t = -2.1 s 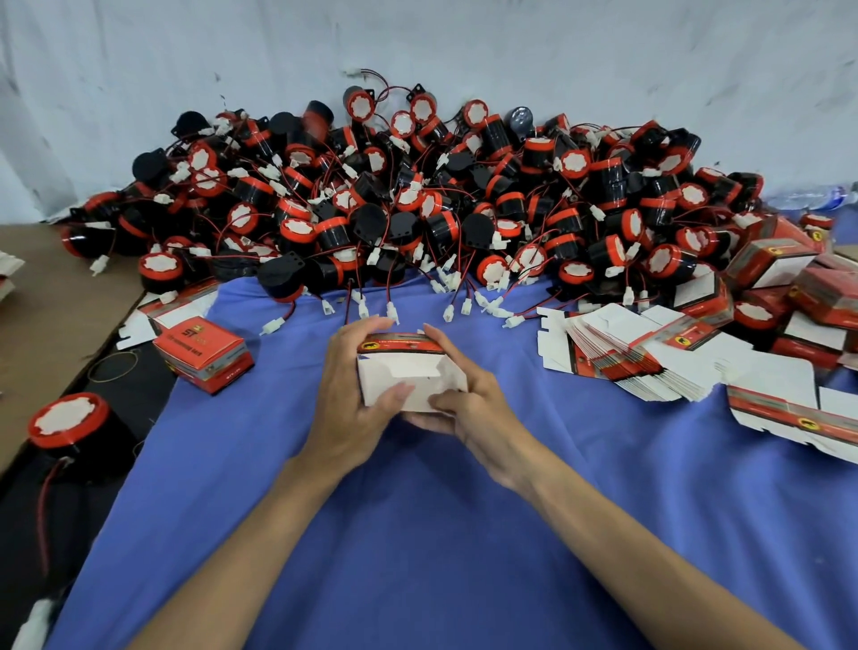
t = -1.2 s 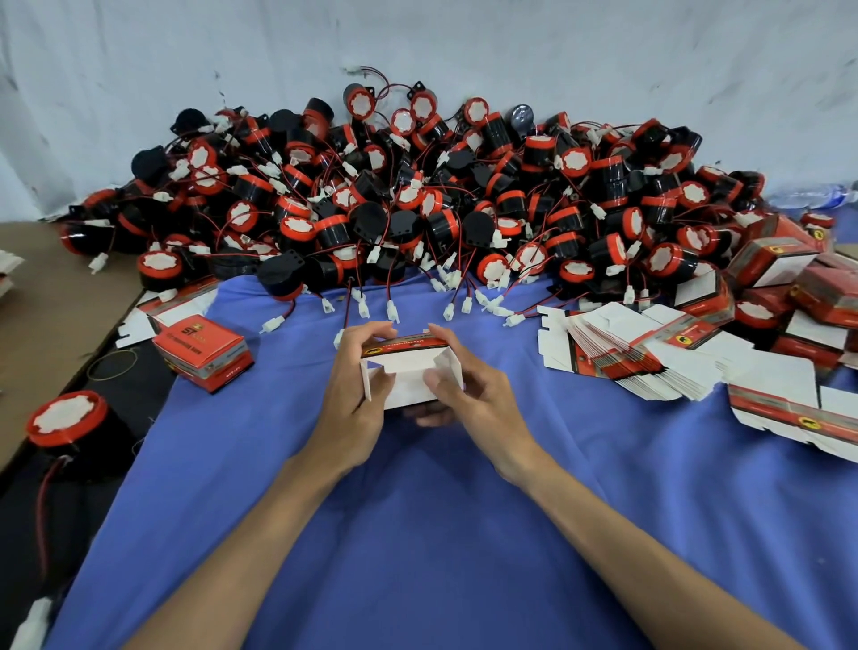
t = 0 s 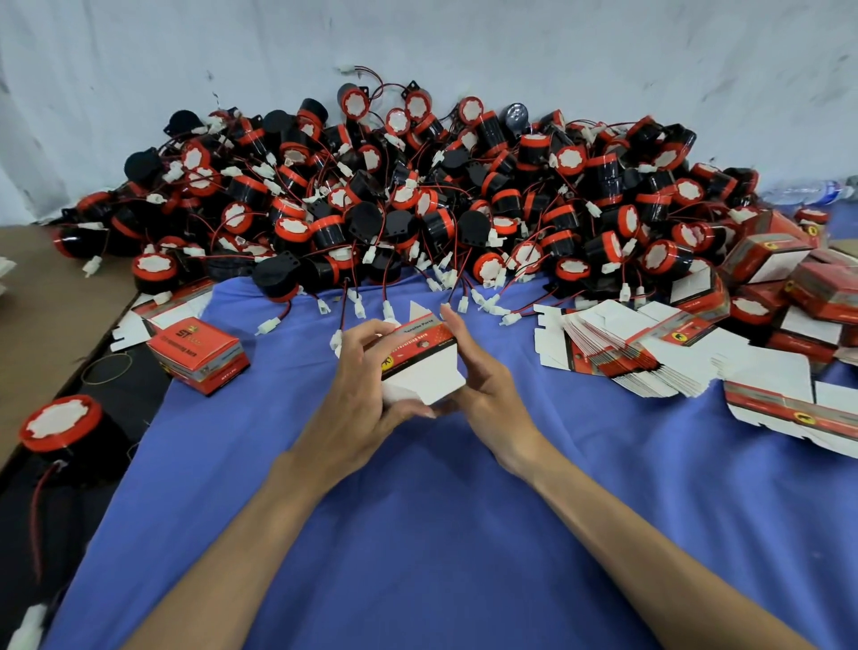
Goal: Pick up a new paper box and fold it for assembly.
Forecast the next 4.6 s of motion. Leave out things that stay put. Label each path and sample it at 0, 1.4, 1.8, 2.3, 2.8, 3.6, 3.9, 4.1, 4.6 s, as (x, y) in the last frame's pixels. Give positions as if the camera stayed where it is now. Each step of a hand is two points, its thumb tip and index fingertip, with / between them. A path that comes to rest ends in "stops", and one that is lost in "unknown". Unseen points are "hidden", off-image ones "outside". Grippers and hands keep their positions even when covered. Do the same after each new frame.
red paper box with white flaps: (417, 359) (407, 353) (410, 353) (400, 349) (413, 352) (421, 355) (422, 358) (420, 359) (419, 366)
left hand: (432, 392)/(405, 326) (389, 365)/(377, 322) (389, 363)/(361, 313) (378, 367)/(366, 309) (382, 379)/(401, 321) (418, 363)/(409, 326) (418, 368)/(399, 317) (414, 370)/(397, 319) (412, 365)/(398, 334)
right hand: (432, 378)/(436, 309) (439, 352)/(444, 308) (444, 359)/(438, 327) (420, 371)/(431, 310) (416, 382)/(422, 326) (427, 367)/(437, 316) (430, 369)/(445, 330) (431, 375)/(445, 331) (433, 369)/(442, 341)

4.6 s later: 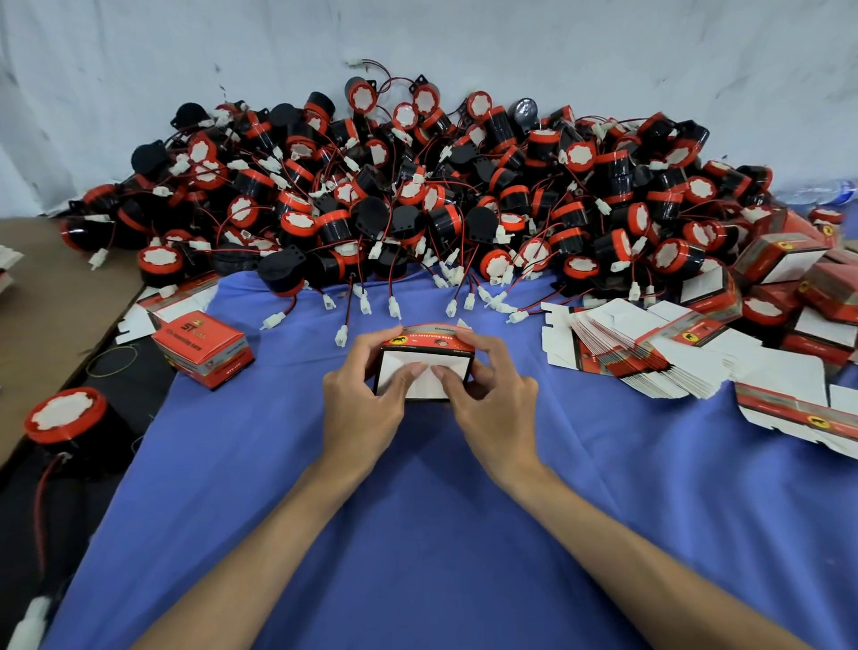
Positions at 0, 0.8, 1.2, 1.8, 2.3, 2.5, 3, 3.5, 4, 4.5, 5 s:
red paper box with white flaps: (425, 363) (393, 355) (393, 354) (420, 365) (427, 365) (431, 364) (420, 382) (420, 381) (422, 383) (416, 381) (442, 360)
left hand: (419, 362)/(405, 330) (394, 354)/(364, 332) (385, 360)/(361, 338) (423, 384)/(393, 329) (420, 396)/(404, 325) (426, 399)/(412, 327) (425, 352)/(405, 319) (402, 346)/(403, 331) (396, 352)/(403, 336) (388, 342)/(404, 328) (428, 363)/(415, 327)
right hand: (439, 366)/(449, 338) (420, 376)/(431, 328) (407, 371)/(421, 328) (422, 398)/(436, 349) (419, 412)/(430, 361) (427, 410)/(429, 366) (423, 389)/(422, 341) (419, 390)/(418, 355) (419, 402)/(426, 348) (422, 392)/(408, 349) (455, 402)/(421, 390)

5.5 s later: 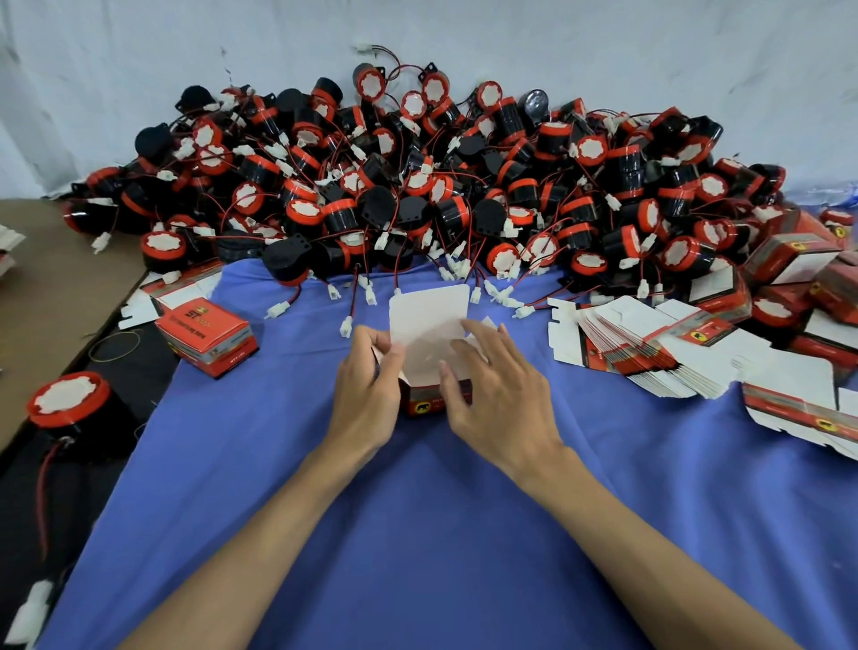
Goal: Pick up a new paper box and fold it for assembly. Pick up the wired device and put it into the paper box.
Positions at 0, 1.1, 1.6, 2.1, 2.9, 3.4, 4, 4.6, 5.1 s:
red paper box with white flaps: (433, 373) (408, 353) (416, 348) (419, 368) (420, 347) stops
black and red wired horn: hidden hidden hidden (458, 337) (447, 387) (451, 373) (437, 343) (419, 354) (451, 366)
left hand: (400, 341)/(397, 351) (413, 348)/(377, 321) (434, 365)/(362, 296) (447, 368)/(419, 322) (480, 409)/(444, 326) (492, 405)/(435, 339) (481, 379)/(405, 304) (483, 384)/(424, 319) (483, 396)/(446, 320)
right hand: (445, 368)/(453, 361) (462, 347)/(458, 328) (489, 307)/(492, 312) (486, 166)/(469, 174) (459, 173)/(458, 196) (493, 264)/(494, 247) (474, 374)/(468, 349) (479, 378)/(469, 339) (462, 404)/(475, 315)

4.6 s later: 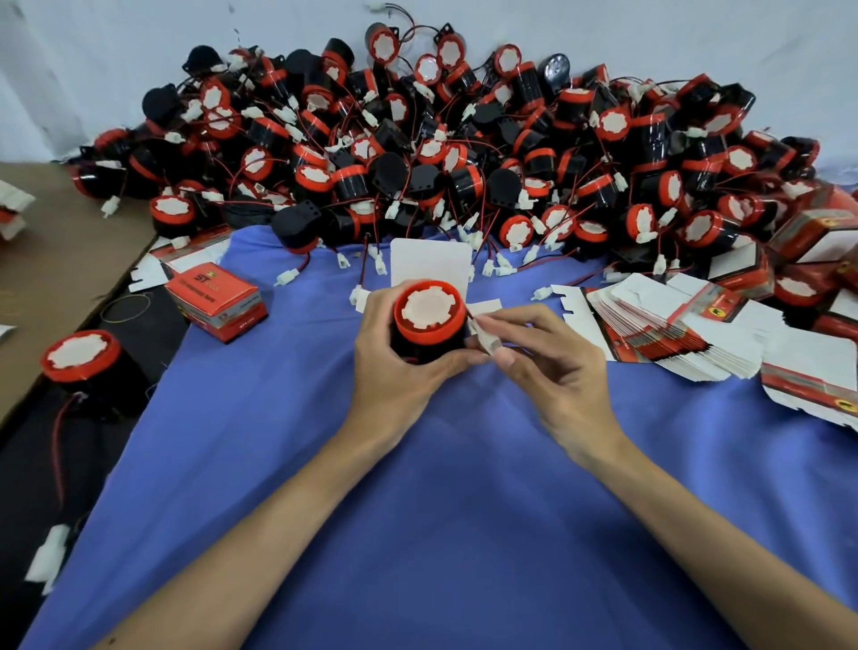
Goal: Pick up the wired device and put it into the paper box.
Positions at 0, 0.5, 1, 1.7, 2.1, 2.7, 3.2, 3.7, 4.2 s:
red paper box with white flaps: (429, 306) (429, 306) (429, 306) (429, 306) (434, 332) stops
black and red wired horn: (429, 320) (462, 339) (473, 346) (447, 288) (445, 297) (435, 316) (424, 320) (435, 318) (434, 317)
left hand: (493, 353)/(435, 285) (492, 366)/(456, 287) (485, 375)/(461, 300) (423, 311)/(321, 249) (426, 351)/(380, 282) (436, 356)/(383, 283) (429, 359)/(414, 303) (425, 354)/(407, 302) (423, 353)/(402, 302)
right hand: (489, 346)/(480, 306) (471, 373)/(487, 283) (468, 380)/(477, 287) (449, 302)/(448, 265) (433, 312)/(445, 289) (433, 321)/(462, 318) (419, 322)/(438, 316) (460, 326)/(456, 314) (450, 318)/(459, 324)

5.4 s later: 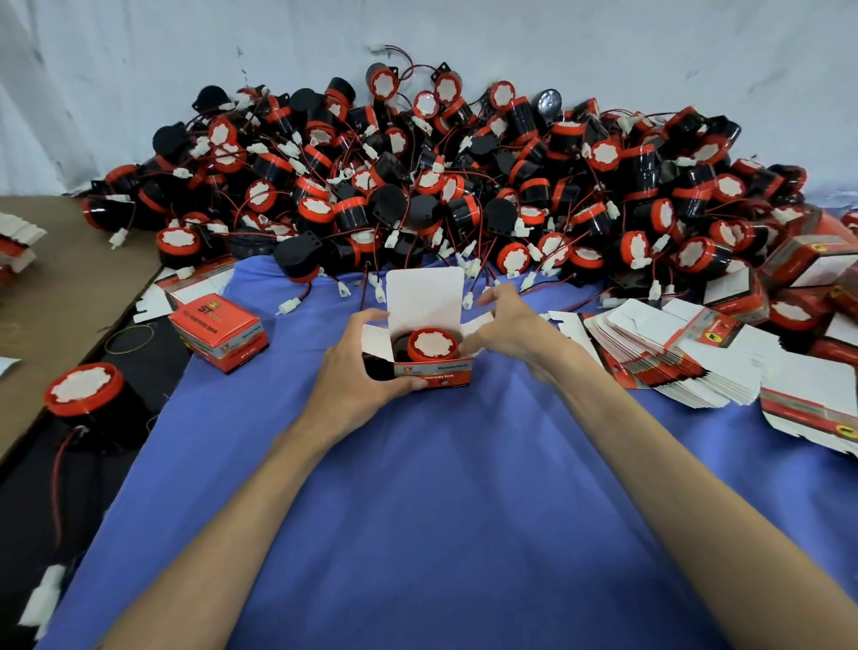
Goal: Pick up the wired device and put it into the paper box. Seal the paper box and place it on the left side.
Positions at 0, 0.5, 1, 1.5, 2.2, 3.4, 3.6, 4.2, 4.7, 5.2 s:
red paper box with white flaps: (432, 358) (422, 366) (421, 370) (419, 368) (422, 364) (425, 361) (429, 363) (431, 363) (430, 365) (385, 352)
left hand: (427, 379)/(388, 312) (416, 346)/(404, 299) (410, 348)/(434, 329) (414, 346)/(381, 285) (406, 334)/(408, 313) (411, 347)/(424, 322) (411, 351)/(422, 326) (423, 367)/(425, 333) (422, 374)/(425, 344) (394, 359)/(381, 330)
right hand: (456, 343)/(475, 302) (443, 333)/(428, 344) (442, 342)/(437, 344) (443, 283)/(420, 321) (433, 331)/(424, 320) (448, 345)/(435, 325) (449, 349)/(436, 329) (453, 360)/(443, 335) (450, 374)/(441, 349) (488, 353)/(473, 323)

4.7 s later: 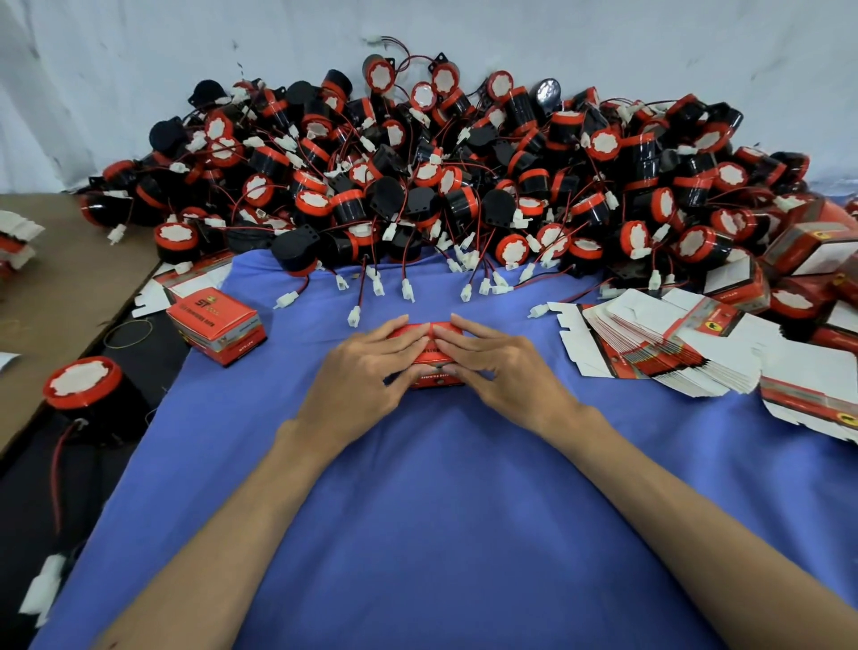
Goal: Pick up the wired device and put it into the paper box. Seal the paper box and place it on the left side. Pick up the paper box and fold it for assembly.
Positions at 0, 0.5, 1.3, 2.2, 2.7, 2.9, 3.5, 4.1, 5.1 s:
red paper box with white flaps: (428, 357) (382, 344) (241, 342) stops
flat red and white box blank: (712, 320) (712, 320) (663, 325) (515, 316) (470, 384) (470, 383) (445, 326) (452, 323) (669, 326)
left hand: (420, 366)/(422, 336) (392, 351)/(379, 323) (381, 369)/(378, 342) (429, 346)/(425, 317) (475, 398)/(433, 392) (472, 397)/(426, 386) (428, 357)/(401, 374) (415, 338)/(421, 334) (395, 335)/(394, 313)
right hand: (449, 366)/(440, 341) (486, 344)/(471, 315) (575, 332)/(600, 303) (432, 362)/(459, 293) (499, 340)/(493, 316) (519, 331)/(519, 316) (464, 348)/(456, 336) (471, 346)/(466, 321) (590, 333)/(635, 302)

